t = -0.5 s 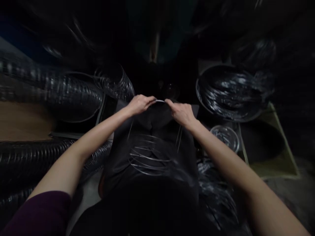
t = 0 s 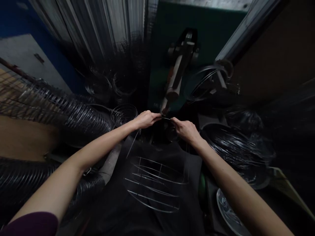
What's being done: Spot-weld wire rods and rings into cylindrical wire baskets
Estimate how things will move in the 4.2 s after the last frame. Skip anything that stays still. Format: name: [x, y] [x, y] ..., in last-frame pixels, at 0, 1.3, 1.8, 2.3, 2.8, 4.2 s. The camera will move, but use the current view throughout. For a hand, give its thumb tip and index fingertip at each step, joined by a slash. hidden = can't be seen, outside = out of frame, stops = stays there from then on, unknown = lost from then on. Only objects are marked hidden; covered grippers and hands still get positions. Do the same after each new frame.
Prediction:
wire basket with arched handle: [155, 176] [157, 166] [157, 164] [155, 164] [155, 162] [146, 151]
left hand: [160, 120]/[161, 120] [160, 114]/[159, 113] [158, 113]/[156, 114] [158, 114]/[155, 115] [157, 113]/[155, 115] [128, 142]/[132, 147]
right hand: [173, 125]/[171, 122] [170, 118]/[168, 115] [170, 117]/[170, 119] [176, 121]/[174, 126] [177, 121]/[175, 128] [229, 191]/[228, 189]

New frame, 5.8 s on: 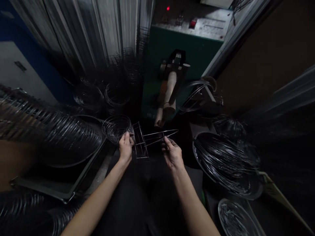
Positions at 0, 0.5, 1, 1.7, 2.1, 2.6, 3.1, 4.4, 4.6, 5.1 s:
wire basket with arched handle: [145, 139] [143, 138] [142, 137] [141, 137] [140, 145] [147, 153] [152, 157] [147, 147] [146, 144] [142, 141]
short wire pin: hidden hidden hidden hidden hidden hidden hidden [171, 141] [167, 137] [162, 134]
left hand: [128, 131]/[133, 135] [128, 128]/[132, 132] [128, 125]/[132, 129] [125, 124]/[130, 126] [127, 135]/[132, 137] [123, 156]/[130, 155] [133, 154]/[133, 158] [129, 143]/[130, 151] [128, 141]/[129, 149] [126, 139]/[127, 146]
right hand: [164, 136]/[166, 138] [162, 133]/[166, 135] [162, 131]/[164, 132] [169, 141]/[172, 141] [154, 153]/[155, 152] [156, 162]/[155, 162] [183, 193]/[178, 185] [171, 143]/[172, 145] [167, 137]/[169, 139] [162, 134]/[165, 137]

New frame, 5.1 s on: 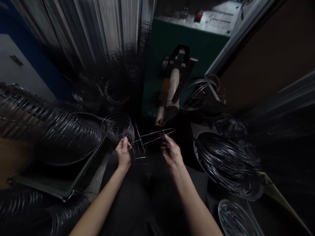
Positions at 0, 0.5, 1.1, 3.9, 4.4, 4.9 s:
cylindrical wire basket: hidden hidden hidden hidden [169, 183] [176, 199]
left hand: [126, 138]/[127, 145] [128, 134]/[128, 142] [129, 131]/[128, 138] unknown
right hand: [163, 134]/[167, 137] [162, 131]/[166, 134] [168, 133]/[169, 136] [269, 205]/[263, 197] [228, 182]/[227, 182] [261, 160]/[265, 165]

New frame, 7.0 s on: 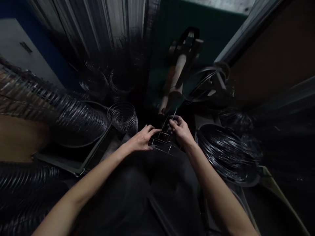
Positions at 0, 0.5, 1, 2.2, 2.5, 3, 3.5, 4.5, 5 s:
cylindrical wire basket: [163, 141] [162, 126] [160, 124] [164, 123] [164, 123] [164, 123] [164, 123] [162, 125] [161, 125]
U-shaped wire rod: [174, 115] [170, 111] [168, 113] [169, 115] [169, 115] [169, 115] hidden hidden hidden
U-shaped wire rod: hidden hidden hidden hidden hidden hidden [224, 178] [189, 104] [168, 114]
left hand: [152, 146]/[161, 130] [154, 132]/[158, 120] [154, 126]/[158, 114] [148, 130]/[144, 102] [146, 134]/[140, 118] [142, 156]/[141, 147] [222, 192]/[221, 190] [152, 125]/[155, 111] [152, 130]/[153, 115]
right hand: [169, 119]/[170, 118] [167, 105]/[170, 106] [167, 101]/[170, 103] [218, 149]/[217, 149] [223, 165]/[223, 162] [225, 166]/[226, 166] [243, 147]/[234, 151] [183, 110]/[182, 108] [170, 101]/[171, 103]

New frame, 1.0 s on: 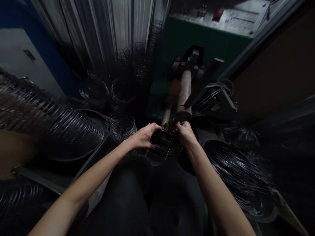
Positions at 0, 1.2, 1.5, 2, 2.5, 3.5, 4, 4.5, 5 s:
U-shaped wire rod: hidden hidden hidden hidden [250, 231] [196, 123] [172, 132] [171, 132] [168, 131]
left hand: [157, 145]/[161, 132] [149, 149]/[146, 117] [147, 153]/[141, 134] [141, 180]/[140, 168] outside [153, 143]/[158, 127] [154, 149]/[155, 132] [152, 146]/[154, 127] [151, 145]/[154, 126]
right hand: [172, 118]/[175, 119] [229, 175]/[227, 173] [234, 192]/[233, 187] [237, 194]/[238, 193] [273, 190]/[259, 192] [190, 129]/[188, 126] [175, 119]/[175, 119] [173, 116]/[174, 119] [172, 116]/[175, 118]

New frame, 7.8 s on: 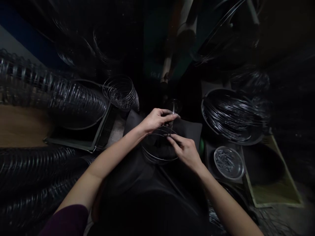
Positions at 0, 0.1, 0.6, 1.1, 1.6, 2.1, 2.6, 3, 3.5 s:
cylindrical wire basket: [159, 144] [161, 144] [159, 142] [157, 142] [159, 143] [165, 113] [167, 94] [166, 92] [165, 90]
U-shaped wire rod: [173, 111] [176, 113] [180, 116] [178, 115] [174, 117] [181, 81] [181, 66] hidden hidden
left hand: [181, 116]/[179, 118] [179, 115]/[178, 116] [170, 106]/[170, 97] [172, 114]/[177, 101] [153, 150]/[158, 140] [160, 116]/[159, 104] [161, 97]/[155, 82] [161, 93]/[155, 76] [160, 91]/[154, 73]
right hand: [168, 138]/[164, 138] [174, 136]/[169, 134] [170, 143]/[166, 146] [164, 150]/[164, 150] [163, 140]/[164, 137] [172, 93]/[175, 95] [169, 68]/[176, 72] [168, 64]/[175, 69] [166, 66]/[174, 68]

